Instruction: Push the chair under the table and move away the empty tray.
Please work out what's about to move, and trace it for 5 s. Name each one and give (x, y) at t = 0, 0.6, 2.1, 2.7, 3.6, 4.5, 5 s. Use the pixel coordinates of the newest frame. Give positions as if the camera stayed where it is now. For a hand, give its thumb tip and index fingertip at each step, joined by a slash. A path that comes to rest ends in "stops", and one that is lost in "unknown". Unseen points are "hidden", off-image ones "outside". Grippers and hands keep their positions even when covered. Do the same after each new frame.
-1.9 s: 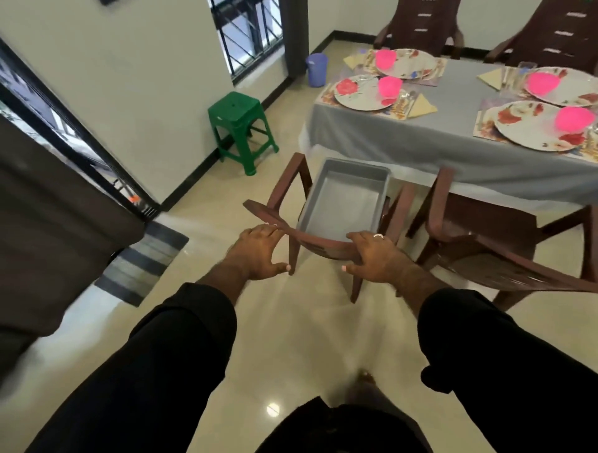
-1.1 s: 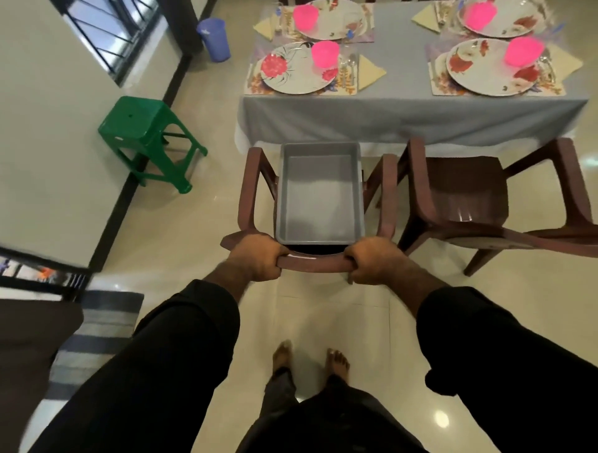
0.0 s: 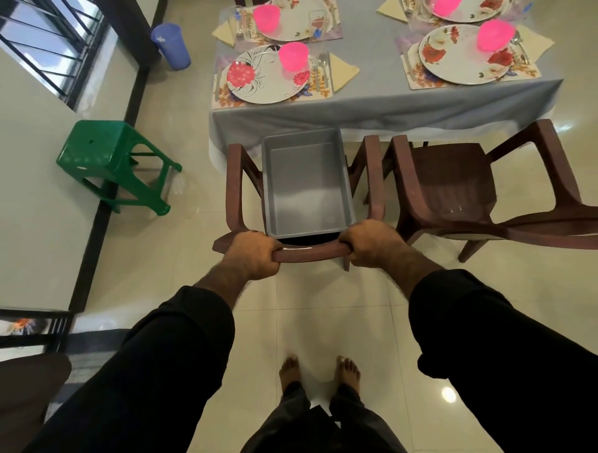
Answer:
brown plastic armchair: (306, 247) (300, 247) (290, 138) stops
left hand: (278, 259)/(284, 251) (269, 262)/(277, 252) (100, 182)/(95, 172) (109, 65)/(106, 58) outside outside outside
right hand: (348, 254)/(344, 251) (339, 257)/(337, 252) (131, 175)/(156, 161) (144, 72)/(156, 62) outside outside outside

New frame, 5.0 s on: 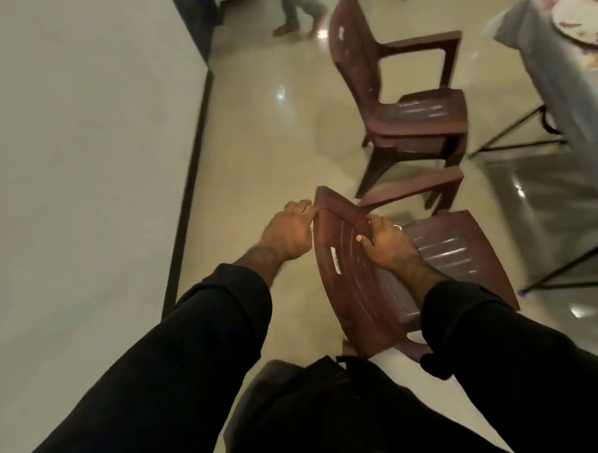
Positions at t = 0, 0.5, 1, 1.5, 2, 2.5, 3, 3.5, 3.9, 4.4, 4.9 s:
brown plastic armchair: (406, 266) (421, 274) (425, 270) (476, 255) (487, 258) (489, 260) (491, 263) (491, 266) (491, 266) (500, 280) (500, 280)
brown plastic armchair: (406, 107) (406, 107) (406, 107) (406, 107) (406, 107) (406, 107) (406, 107) (406, 107) (406, 107) (406, 107) (394, 85)
left hand: (313, 226)/(313, 210) (320, 225)/(333, 225) (325, 231)/(333, 234) (398, 199)/(403, 207) (415, 196)/(415, 198) (418, 203)/(421, 202) (416, 203)/(422, 202) (419, 204)/(423, 203) (410, 192)/(429, 189) (388, 73)/(402, 76) (324, 12)/(344, 29)
right hand: (359, 236)/(371, 220) (355, 277)/(361, 286) (345, 306)/(351, 303) (417, 262)/(421, 264) (438, 270)/(439, 262) (436, 266)/(443, 269) (438, 265)/(442, 272) (440, 267)/(446, 271) (421, 233)/(453, 247) (396, 94)/(428, 110) (325, 31)/(341, 55)

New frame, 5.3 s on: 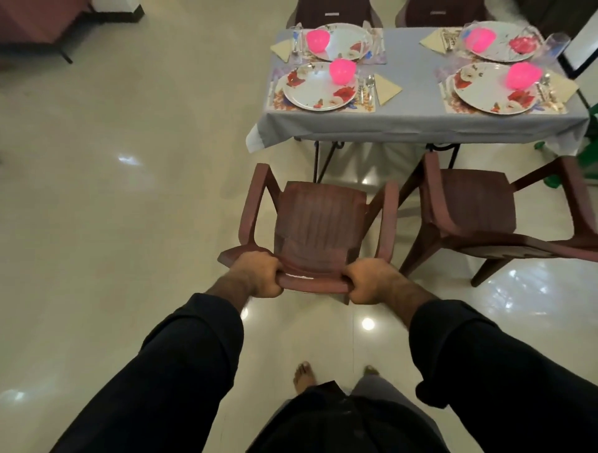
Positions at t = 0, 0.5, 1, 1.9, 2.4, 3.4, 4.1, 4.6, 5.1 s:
brown plastic armchair: (316, 234) (330, 204) (329, 210) (327, 212) (325, 212) (339, 215) stops
left hand: (279, 287)/(278, 279) (328, 237)/(322, 235) (329, 244)/(324, 237) (321, 247)/(309, 243) (340, 254)/(324, 243) (252, 175)/(245, 178) (180, 103)/(181, 111) (184, 34)/(182, 43) outside/(203, 1)
right hand: (350, 295)/(346, 288) (383, 235)/(382, 232) (383, 243)/(384, 239) (380, 246)/(377, 241) (382, 248)/(383, 228) (282, 179)/(299, 171) (207, 110)/(223, 108) (208, 40)/(220, 39) (221, 2)/(234, 2)

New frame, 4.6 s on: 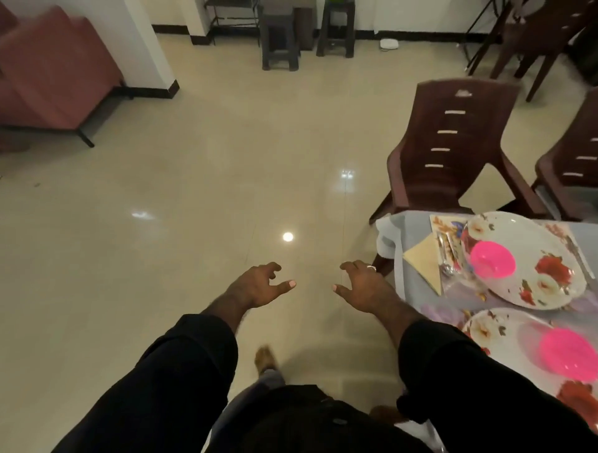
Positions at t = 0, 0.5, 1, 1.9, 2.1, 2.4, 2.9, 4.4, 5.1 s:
gray plastic tray: hidden (591, 208) (591, 208) (591, 208) (591, 208) (591, 208) (591, 208) (591, 208) outside
left hand: (295, 282)/(280, 271) (298, 166)/(292, 161) (328, 93)/(321, 94) (432, 41)/(432, 46) (463, 39)/(464, 44) (519, 32)/(522, 37) outside outside outside
right hand: (333, 286)/(344, 268) (327, 175)/(340, 168) (350, 108)/(359, 105) (441, 67)/(451, 68) (469, 65)/(480, 67) (522, 57)/(536, 59) outside outside outside/(578, 183)

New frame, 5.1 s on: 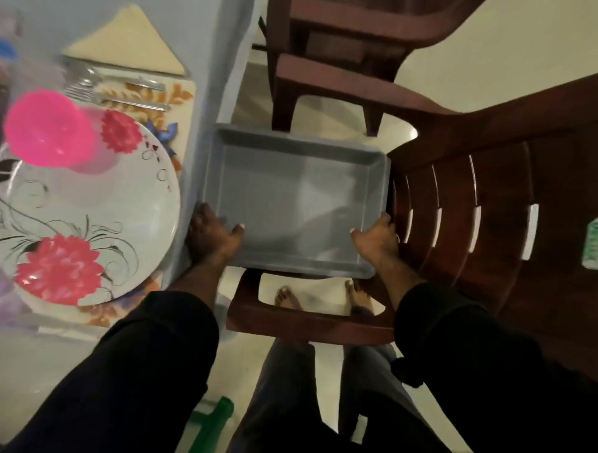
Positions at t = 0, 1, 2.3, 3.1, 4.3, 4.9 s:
gray plastic tray: (295, 201) (386, 193) outside outside outside outside
left hand: (242, 226)/(202, 207) (291, 211)/(254, 201) outside outside outside outside
right hand: (351, 231)/(382, 217) (541, 225)/(546, 222) outside outside outside outside

